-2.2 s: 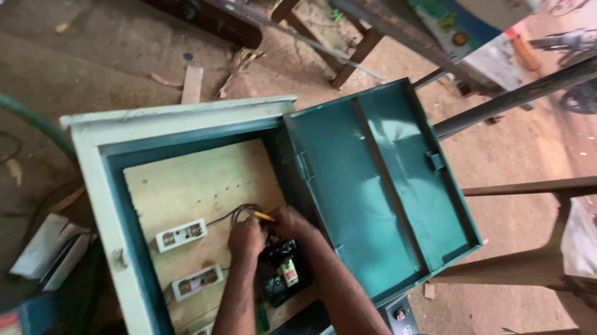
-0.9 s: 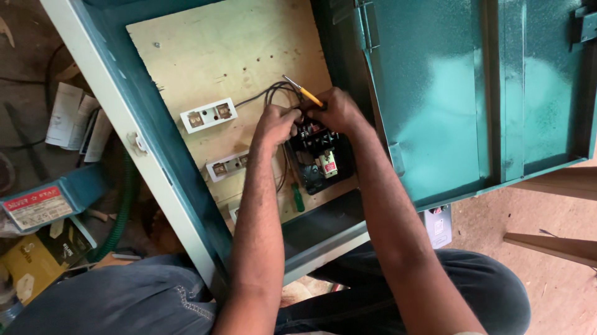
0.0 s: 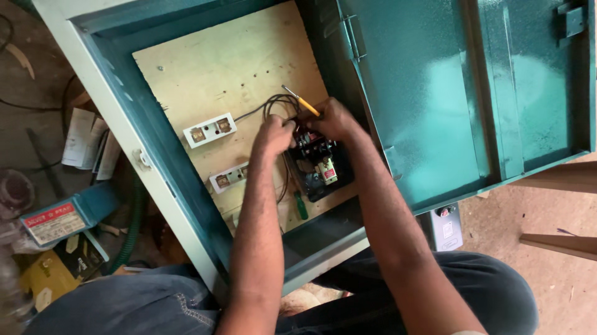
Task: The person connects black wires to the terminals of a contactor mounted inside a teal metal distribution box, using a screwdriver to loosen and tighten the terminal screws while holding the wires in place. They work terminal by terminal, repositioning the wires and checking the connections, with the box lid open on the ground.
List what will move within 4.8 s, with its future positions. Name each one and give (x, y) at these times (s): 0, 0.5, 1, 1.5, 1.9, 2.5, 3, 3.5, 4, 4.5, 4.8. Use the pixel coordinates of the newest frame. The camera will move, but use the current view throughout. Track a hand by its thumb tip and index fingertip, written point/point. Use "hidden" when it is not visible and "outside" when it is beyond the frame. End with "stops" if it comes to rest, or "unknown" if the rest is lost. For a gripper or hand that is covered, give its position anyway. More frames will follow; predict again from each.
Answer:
left hand: (300, 117)/(296, 127) (302, 121)/(289, 118) (298, 118)/(289, 115) (296, 116)/(285, 121) (285, 127)/(290, 120) (288, 107)/(295, 101) (289, 117)/(297, 108) (289, 118)/(296, 110) stops
right hand: (305, 126)/(294, 115) (304, 122)/(297, 114) (297, 122)/(300, 115) (298, 122)/(305, 115) (302, 121)/(306, 114) (309, 120)/(307, 112) (310, 119)/(308, 110) (309, 117)/(313, 107) (308, 116)/(312, 107) (307, 116)/(313, 106) (305, 117)/(307, 109)

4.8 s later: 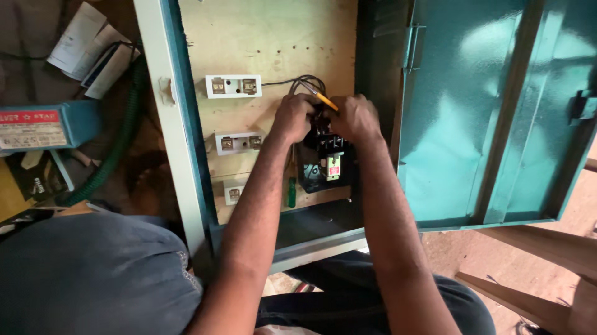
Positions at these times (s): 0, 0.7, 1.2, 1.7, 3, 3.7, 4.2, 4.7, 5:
yellow-shaft screwdriver with green handle: (328, 102) (332, 99) (332, 93) (326, 95) (317, 105) (399, 99) (432, 261) (418, 243) (424, 240)
bunch of black wires: (304, 80) (300, 77) (298, 77) (295, 77) (300, 77) (314, 79) (296, 106) (281, 129) (285, 83)
left hand: (313, 111)/(322, 107) (312, 109)/(321, 102) (306, 107)/(316, 99) (305, 104)/(312, 93) (306, 111)/(311, 94) (315, 82)/(320, 79) (319, 117)/(318, 118) (319, 118)/(337, 102) (318, 119)/(335, 105)
right hand: (327, 112)/(330, 105) (325, 116)/(324, 106) (322, 106)/(328, 105) (321, 108)/(329, 102) (324, 111)/(321, 108) (386, 113)/(397, 110) (401, 252)/(401, 236) (392, 234)/(392, 221) (397, 230)/(396, 217)

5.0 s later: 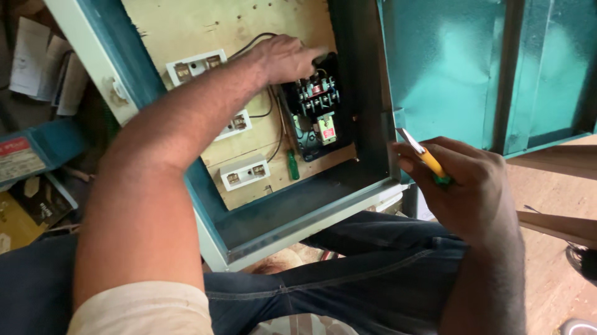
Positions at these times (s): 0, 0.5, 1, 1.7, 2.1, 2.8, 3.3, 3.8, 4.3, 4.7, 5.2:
yellow-shaft screwdriver with green handle: (432, 163) (425, 166) (429, 163) (443, 155) (424, 140) (350, 86) (316, 57) (311, 58) stops
bunch of black wires: (263, 36) (262, 36) (264, 35) (271, 39) (272, 36) (268, 20) (267, 18) (265, 17) (264, 16) (266, 15) (314, 45)
left hand: (307, 68)/(323, 49) (304, 69)/(317, 58) (302, 76)/(316, 63) (299, 71)/(315, 55) (301, 66)/(317, 50) (308, 51)/(308, 49) (305, 47)/(313, 45) (300, 50)/(311, 41) (301, 51)/(314, 40) (299, 55)/(312, 42) (305, 48)/(316, 46)
right hand: (401, 159)/(399, 146) (394, 160)/(393, 147) (400, 160)/(397, 145) (412, 152)/(410, 136) (400, 152)/(404, 127) (368, 104)/(369, 74) (333, 67)/(326, 48) (326, 66)/(317, 50) (312, 67)/(324, 59) (312, 69)/(334, 64) (313, 71)/(330, 66)

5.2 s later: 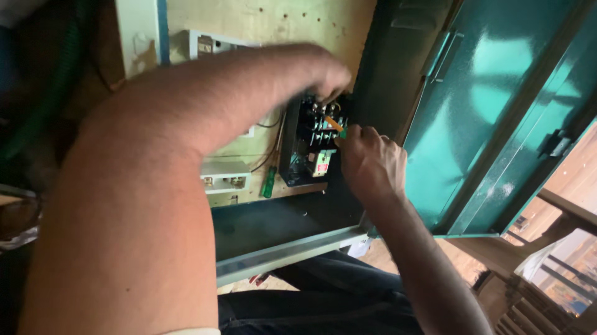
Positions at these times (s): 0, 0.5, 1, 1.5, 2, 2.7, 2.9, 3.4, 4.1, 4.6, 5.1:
yellow-shaft screwdriver with green handle: (338, 128) (336, 128) (337, 128) (337, 130) (384, 110) (346, 68) (347, 64) (343, 65) (341, 62) (330, 71) (327, 69)
bunch of black wires: (328, 96) (322, 82) hidden hidden hidden (324, 82) (326, 84) (309, 66) (305, 60) stops
left hand: (320, 95)/(329, 97) (323, 72)/(327, 64) (326, 78)/(331, 71) (319, 86)/(333, 68) (323, 76)/(336, 63) (320, 76)/(328, 69) (320, 74)/(325, 63) (310, 107)/(311, 100) (304, 121)/(310, 105) stops
right hand: (337, 140)/(354, 142) (336, 142)/(353, 146) (337, 141)/(353, 145) (337, 141)/(352, 145) (384, 134)/(400, 121) (322, 100)/(345, 90) (321, 99)/(346, 83) (319, 99)/(344, 82) stops

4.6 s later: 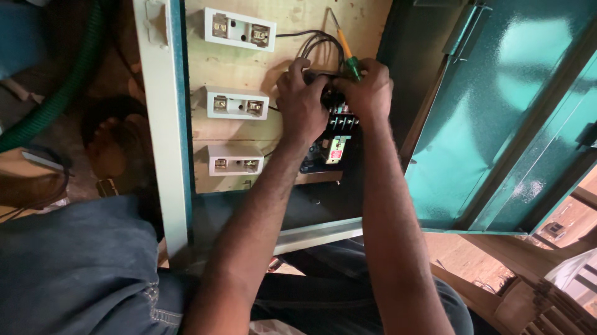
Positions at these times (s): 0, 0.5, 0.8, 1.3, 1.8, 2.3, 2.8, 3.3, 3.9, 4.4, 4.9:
yellow-shaft screwdriver with green handle: (346, 48) (343, 46) (345, 47) (351, 47) (340, 51) (352, 52) (358, 45) (354, 49) (379, 107) (361, 113) (356, 111)
right hand: (336, 81)/(356, 65) (334, 80)/(357, 62) (338, 82)/(358, 65) (339, 82)/(359, 64) (340, 82)/(359, 64) (348, 78)/(362, 75) (341, 83)/(363, 72) (345, 80)/(362, 76) (380, 124)/(401, 106) (367, 130)/(373, 111) (359, 123)/(372, 115)

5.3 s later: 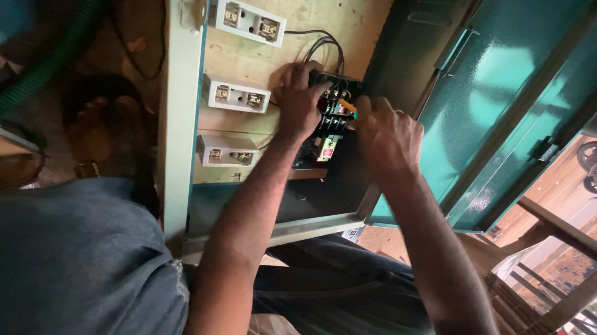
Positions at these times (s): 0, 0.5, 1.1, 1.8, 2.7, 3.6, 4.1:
yellow-shaft screwdriver with green handle: (351, 108) (352, 111) (351, 111) (390, 69) (342, 77) (337, 85) (336, 89)
left hand: (315, 100)/(329, 86) (314, 100)/(332, 89) (316, 98)/(330, 86) (314, 86)/(318, 78) (318, 85)/(314, 59) (318, 83)/(321, 57) (319, 83)/(318, 62)
right hand: (350, 120)/(368, 115) (354, 124)/(365, 118) (353, 125)/(365, 116) (382, 91)/(394, 79) (343, 95)/(332, 72) (347, 93)/(338, 76) (346, 92)/(340, 74)

